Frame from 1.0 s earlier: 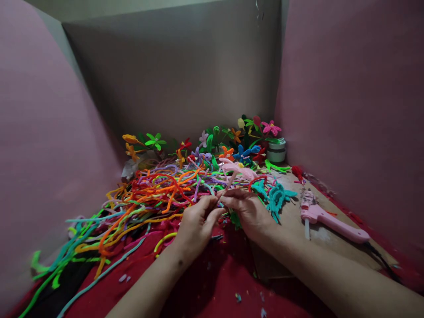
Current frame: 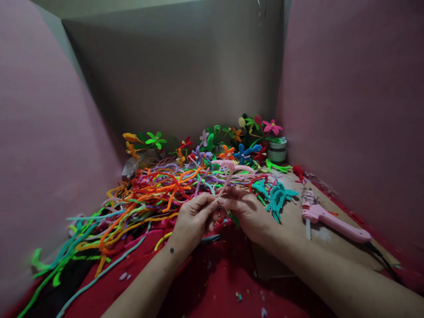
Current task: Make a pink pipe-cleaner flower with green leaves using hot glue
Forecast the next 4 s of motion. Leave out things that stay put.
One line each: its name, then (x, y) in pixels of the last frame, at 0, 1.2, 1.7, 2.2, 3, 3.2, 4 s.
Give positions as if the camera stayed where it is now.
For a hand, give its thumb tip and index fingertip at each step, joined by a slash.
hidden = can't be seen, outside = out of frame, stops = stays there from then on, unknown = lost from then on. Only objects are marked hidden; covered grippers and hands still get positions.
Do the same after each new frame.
pink pipe-cleaner flower with stem: (231, 171) (237, 176) (235, 173) (239, 176) (234, 173) (234, 172) (240, 177)

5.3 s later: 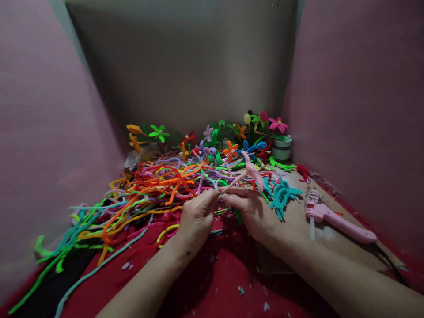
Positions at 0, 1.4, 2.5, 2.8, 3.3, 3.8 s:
pink pipe-cleaner flower with stem: (248, 173) (246, 168) (251, 170) (245, 166) (247, 163) (242, 163)
left hand: (219, 201)/(225, 201) (222, 195)/(219, 208) (225, 201)/(223, 208) (219, 199)/(220, 209) (223, 197)/(225, 208) (224, 202)/(223, 209)

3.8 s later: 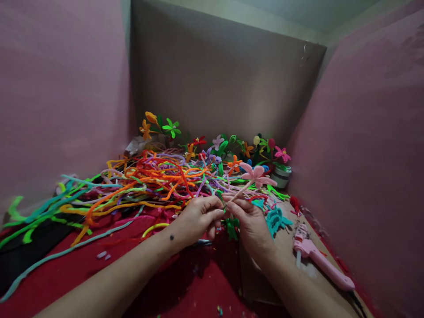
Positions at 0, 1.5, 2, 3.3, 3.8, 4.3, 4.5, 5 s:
pink pipe-cleaner flower with stem: (252, 180) (248, 180) (263, 172) (297, 176) (298, 177) (273, 180) (270, 179) (276, 187)
green pipe-cleaner leaf: hidden hidden (229, 204) (238, 201) (246, 191) (250, 183) (254, 181) (260, 186)
left hand: (226, 212)/(223, 220) (224, 210)/(223, 217) (214, 197)/(217, 206) (243, 223)/(238, 225) (247, 212)/(238, 212) (254, 202)/(248, 205) (254, 203)/(248, 202) (248, 215)/(251, 209)
right hand: (228, 204)/(223, 198) (227, 208)/(222, 202) (242, 193)/(238, 195) (269, 194)/(265, 200) (271, 194)/(270, 206) (254, 208)/(255, 216) (252, 209)/(250, 213) (251, 207)/(247, 211)

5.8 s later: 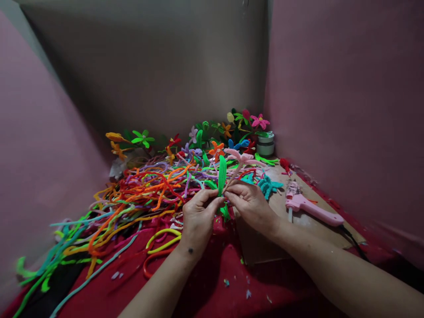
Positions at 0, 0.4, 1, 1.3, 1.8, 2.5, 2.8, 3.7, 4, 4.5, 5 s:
right hand: (225, 193)/(216, 197) (224, 194)/(219, 203) (222, 194)/(220, 200) (222, 195)/(221, 198) (224, 194)/(225, 200) (225, 195)/(223, 200) (225, 195)/(223, 200) (224, 194)/(223, 195) stops

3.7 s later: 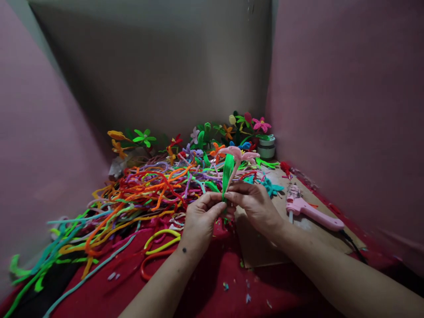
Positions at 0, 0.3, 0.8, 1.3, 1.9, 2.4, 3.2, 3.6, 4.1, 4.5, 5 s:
pink pipe-cleaner flower with stem: (238, 163) (238, 163) (239, 165) (239, 164) (240, 164) (243, 166) (244, 169) (244, 166) (243, 169) (242, 171) (240, 172)
green pipe-cleaner leaf: (228, 171) (228, 172) (229, 173) (227, 173) (227, 171) (227, 173) (227, 170) (225, 173) (219, 169) (215, 169) (214, 172)
left hand: (228, 204)/(228, 200) (227, 205)/(228, 200) (227, 203)/(229, 202) (223, 201)/(222, 200) (222, 202)/(223, 199) (223, 201)/(225, 201) (222, 200)/(223, 199) (220, 199)/(221, 199) (222, 202)/(219, 199) (222, 201)/(217, 200) (223, 205)/(218, 202)

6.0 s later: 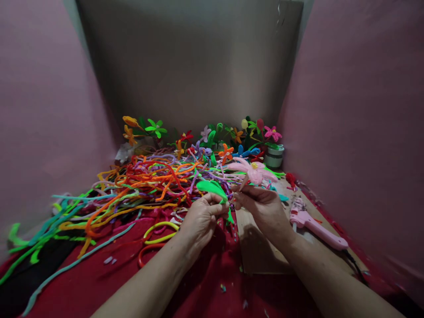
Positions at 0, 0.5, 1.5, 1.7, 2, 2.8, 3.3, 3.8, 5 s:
pink pipe-cleaner flower with stem: (249, 174) (249, 173) (254, 167) (254, 165) (246, 165) (244, 169) (247, 164) (248, 164) (258, 170)
green pipe-cleaner leaf: (212, 188) (208, 194) (241, 183) (241, 182) (240, 182) (241, 182) (234, 177) (233, 181) (272, 198)
left hand: (231, 206)/(223, 202) (232, 205)/(225, 201) (234, 207)/(229, 204) (233, 208)/(228, 204) (233, 211)/(230, 207) (238, 208)/(237, 210) (231, 201)/(230, 204) (230, 201)/(229, 206) (235, 204)/(235, 216)
right hand: (234, 194)/(230, 191) (234, 195)/(234, 199) (239, 192)/(239, 190) (241, 191)/(240, 187) (239, 196)/(239, 189) (236, 198)/(235, 192) (234, 200)/(238, 193) (235, 201)/(234, 201) (239, 204)/(237, 199)

